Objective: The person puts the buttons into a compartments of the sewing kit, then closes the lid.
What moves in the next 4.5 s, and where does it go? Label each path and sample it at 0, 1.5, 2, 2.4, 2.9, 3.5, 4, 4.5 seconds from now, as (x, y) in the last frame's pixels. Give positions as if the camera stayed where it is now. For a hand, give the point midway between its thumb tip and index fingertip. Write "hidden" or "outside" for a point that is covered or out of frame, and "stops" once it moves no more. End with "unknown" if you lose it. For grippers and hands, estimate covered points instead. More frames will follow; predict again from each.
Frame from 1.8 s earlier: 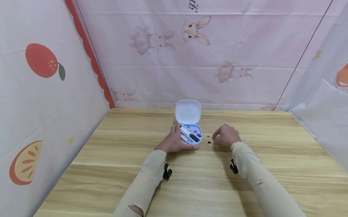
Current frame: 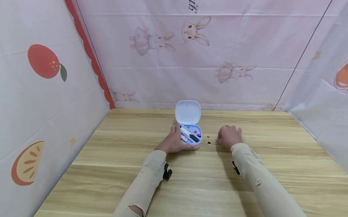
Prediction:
lavender button: hidden (205, 132) (198, 132) hidden hidden hidden hidden hidden
right hand: (217, 141) (204, 132) (196, 132) (194, 133) (193, 132) (198, 128) (208, 136) (210, 140)

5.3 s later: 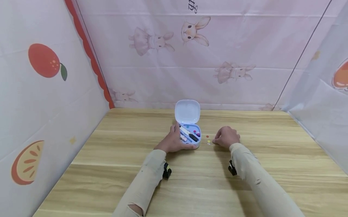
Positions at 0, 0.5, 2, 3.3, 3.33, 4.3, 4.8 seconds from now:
black button: (214, 142) hidden (212, 134) (198, 133) stops
right hand: (212, 141) (215, 139) (211, 134) (195, 132) (195, 132) (201, 129) (209, 139)

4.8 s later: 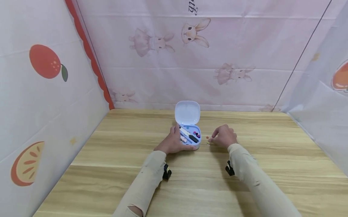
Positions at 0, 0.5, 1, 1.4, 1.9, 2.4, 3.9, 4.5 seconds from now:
white button: (209, 145) (210, 145) (213, 144) (212, 144) (218, 142) hidden (198, 134) (198, 133)
right hand: (209, 140) (209, 142) (211, 143) (211, 142) (215, 141) (218, 141) (195, 134) (198, 132)

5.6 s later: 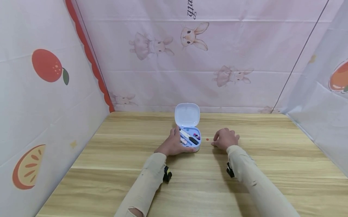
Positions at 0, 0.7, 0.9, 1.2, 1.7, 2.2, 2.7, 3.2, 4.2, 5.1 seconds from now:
yellow button: (212, 144) hidden hidden hidden hidden (201, 135) (199, 137) stops
right hand: (210, 143) (214, 142) (215, 142) (218, 141) (210, 135) (198, 133) (197, 136) (196, 137) (205, 138) (208, 141)

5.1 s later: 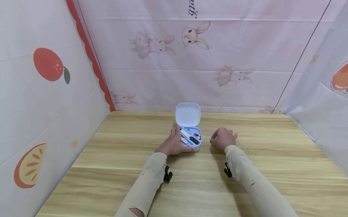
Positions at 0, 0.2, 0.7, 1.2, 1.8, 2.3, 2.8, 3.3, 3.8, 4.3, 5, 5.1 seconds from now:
orange button: (210, 141) (211, 142) hidden hidden (202, 133) (198, 134) stops
right hand: (208, 141) (209, 141) (214, 141) (215, 140) (200, 133) (196, 135) (195, 135) (195, 135) (198, 129) (214, 112) (209, 112) (208, 112)

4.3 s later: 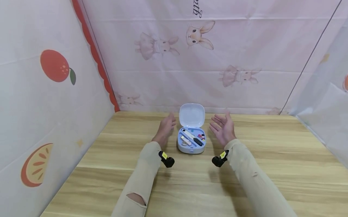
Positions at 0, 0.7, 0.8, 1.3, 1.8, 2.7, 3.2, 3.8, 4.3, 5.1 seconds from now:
light blue sewing kit with hinged lid: (192, 128) (192, 128) (192, 128) (192, 129) (193, 129) (192, 131) (193, 133) (193, 134) (193, 137) (192, 139)
left hand: (171, 114) (173, 111) (174, 111) (174, 111) (174, 111) (177, 112) (180, 116) (181, 118) (181, 121) (180, 130)
right hand: (219, 113) (214, 113) (212, 113) (211, 113) (211, 113) (208, 114) (204, 117) (202, 120) (200, 123) (199, 131)

